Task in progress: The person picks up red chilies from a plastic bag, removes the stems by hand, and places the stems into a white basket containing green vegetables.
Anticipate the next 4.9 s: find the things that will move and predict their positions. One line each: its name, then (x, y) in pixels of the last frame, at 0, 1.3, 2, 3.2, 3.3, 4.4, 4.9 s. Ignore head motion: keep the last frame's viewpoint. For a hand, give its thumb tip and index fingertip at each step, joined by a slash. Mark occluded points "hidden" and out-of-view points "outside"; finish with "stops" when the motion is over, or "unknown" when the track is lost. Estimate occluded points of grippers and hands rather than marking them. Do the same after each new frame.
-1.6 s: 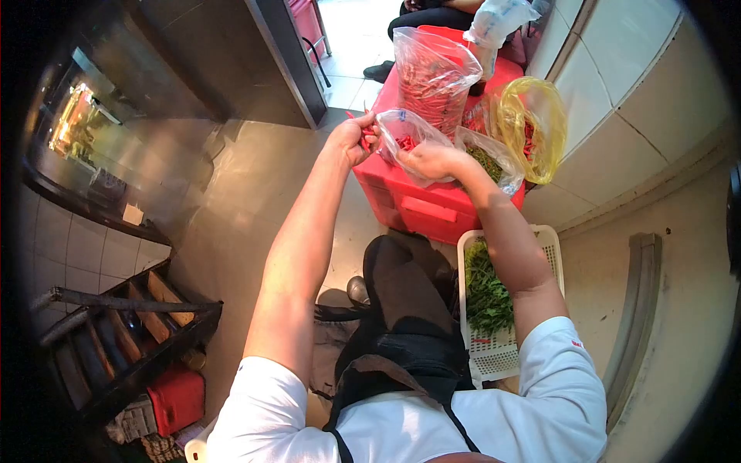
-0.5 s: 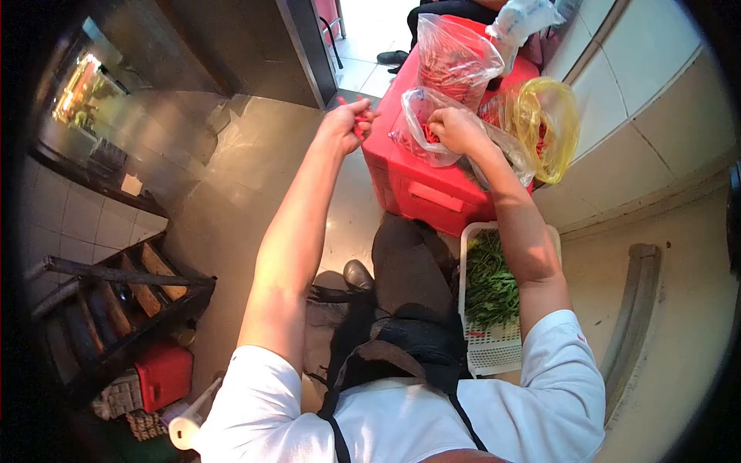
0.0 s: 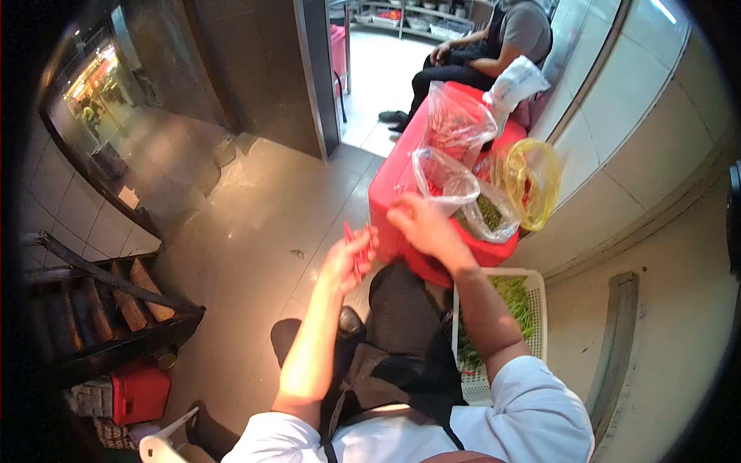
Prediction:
bunch of red chilies: (358, 249) (355, 290) (352, 292) (355, 281) (358, 280) (383, 276) (369, 286)
left hand: (365, 231)/(374, 232) (374, 294)/(374, 295) (369, 293)/(373, 290) (369, 281)/(371, 286) (371, 281)/(373, 286) (395, 283)/(395, 287) (384, 291)/(385, 298)
right hand: (392, 214)/(396, 208) (372, 283)/(370, 281) (374, 274)/(372, 276) (377, 270)/(375, 267) (377, 271)/(375, 269) (399, 263)/(396, 256) (384, 276)/(390, 277)

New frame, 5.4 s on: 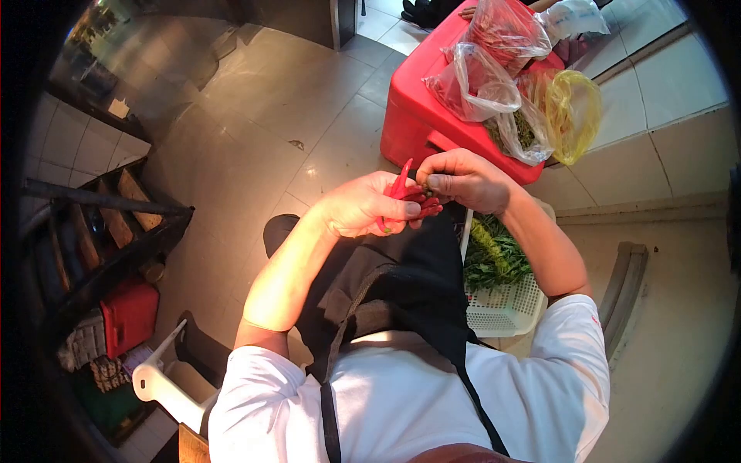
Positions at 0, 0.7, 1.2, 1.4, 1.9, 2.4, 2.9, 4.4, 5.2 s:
bunch of red chilies: (410, 196) (426, 167) (415, 177) (415, 171) (395, 152) (304, 187) (247, 175) (347, 150) (442, 158)
clear plastic bag of green stems: (520, 131) (520, 131) (520, 131) (520, 131) (520, 131) (520, 131) (520, 131) (520, 131) (538, 126)
left hand: (418, 210)/(424, 209) (438, 176)/(441, 176) (436, 197)/(435, 188) (439, 193)/(438, 183) (404, 139)/(421, 142) (302, 171)/(315, 170) (236, 167)/(249, 162) (372, 150)/(374, 151) (454, 150)/(459, 147)
right hand: (429, 183)/(421, 191) (500, 131)/(493, 121) (435, 182)/(431, 171) (431, 176)/(431, 168) (502, 74)/(504, 71) (496, 83)/(497, 78) (319, 170)/(324, 166) (387, 132)/(386, 141) (516, 144)/(523, 136)

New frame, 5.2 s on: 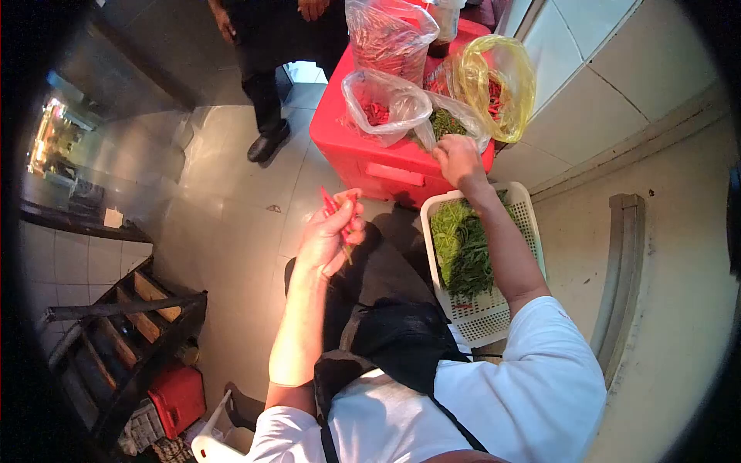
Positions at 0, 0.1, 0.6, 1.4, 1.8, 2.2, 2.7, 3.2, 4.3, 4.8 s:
bunch of red chilies: (339, 213) (347, 206) (338, 222) (285, 258) (301, 239) (287, 234) (281, 242) (297, 235) (278, 224) (279, 229)
clear plastic bag of green stems: (449, 123) (449, 121) (448, 129) (412, 150) stops
left hand: (347, 201)/(355, 193) (356, 192)/(366, 185) (345, 205)/(353, 199) (294, 247)/(303, 238) (287, 223)/(299, 208) (275, 218)/(277, 204) (267, 229)/(272, 217) (290, 223)/(301, 215) (273, 220)/(280, 207) (272, 224)/(281, 210)
right hand: (439, 150)/(444, 137) (438, 145)/(445, 137) (471, 135)/(486, 135) (299, 247)/(300, 242) (375, 100)/(380, 89) (304, 238)/(307, 227) (302, 234)/(304, 230) (311, 219)/(313, 214) (290, 218)/(295, 212) (287, 223)/(284, 214)

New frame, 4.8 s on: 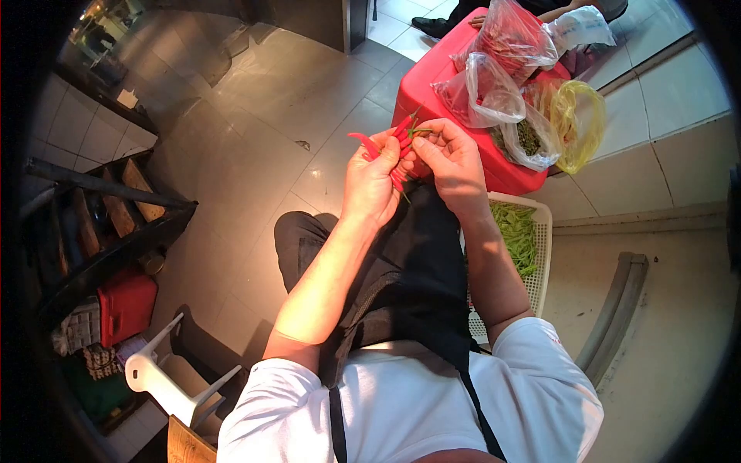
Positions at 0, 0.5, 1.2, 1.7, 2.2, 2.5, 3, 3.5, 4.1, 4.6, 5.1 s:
left hand: (390, 137)/(400, 129) (395, 133)/(404, 123) (391, 133)/(397, 122) (391, 134)/(397, 123) (390, 136)/(391, 127) (393, 143)/(392, 133) (389, 141)/(389, 132) (401, 148)/(399, 135) (402, 149)/(402, 138) (399, 141)/(397, 130) (405, 145)/(409, 137)
right hand: (417, 142)/(414, 133) (421, 137)/(428, 127) (413, 157)/(415, 151) (408, 153)/(427, 131) (408, 138)/(405, 139) (417, 143)/(411, 144) (415, 147)/(412, 142) (425, 155)/(422, 159) (430, 153)/(422, 156) (423, 156)/(421, 159) (540, 127)/(536, 140)

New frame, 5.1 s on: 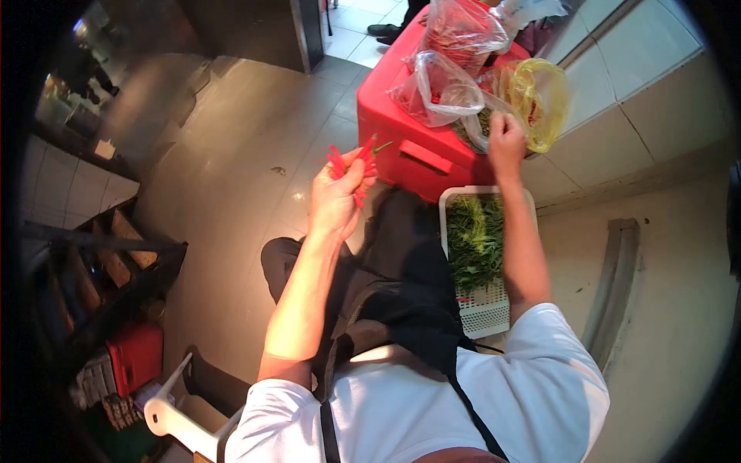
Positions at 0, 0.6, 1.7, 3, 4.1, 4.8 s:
bunch of red chilies: (354, 166) (379, 168) (378, 178) (401, 184) (375, 186) (346, 166)
left hand: (358, 159)/(362, 151) (381, 165)/(380, 154) (385, 169)/(388, 163) (404, 179)/(405, 173) (380, 165)/(390, 161) (332, 138)/(352, 150)
right hand: (496, 113)/(495, 127) (400, 163)/(399, 165) (447, 143)/(440, 148) (441, 163)/(445, 163) (446, 128)/(445, 123) (375, 201)/(376, 198)

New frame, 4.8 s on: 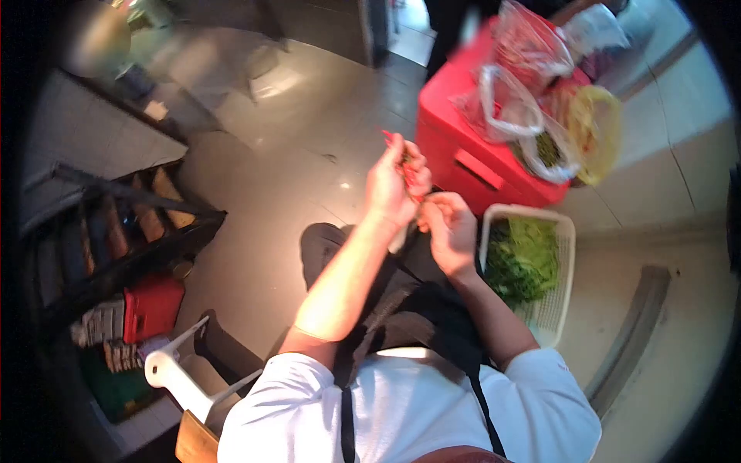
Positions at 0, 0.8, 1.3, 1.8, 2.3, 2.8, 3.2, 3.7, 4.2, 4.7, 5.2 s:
bunch of red chilies: (404, 166) (386, 166) (369, 164) (381, 167) (379, 171) (388, 197) (391, 186) (391, 181) (392, 180) (386, 176) (392, 179)
left hand: (393, 136)/(411, 152) (378, 146)/(394, 134) (357, 148)/(376, 134) (374, 157)/(398, 144) (348, 150)/(373, 144) (384, 164)/(409, 182) (398, 187)/(404, 198) (396, 181)/(405, 194) (398, 185)/(403, 190) (393, 177)/(400, 181) (398, 182)/(407, 188)
right hand: (426, 205)/(427, 202) (416, 182)/(418, 174) (395, 195)/(399, 168) (406, 173)/(405, 151) (404, 172)/(399, 165) (416, 194)/(408, 186) (408, 189)/(405, 165) (418, 179)/(417, 162) (417, 185)/(418, 181) (413, 186)/(410, 185) (428, 174)/(422, 173)

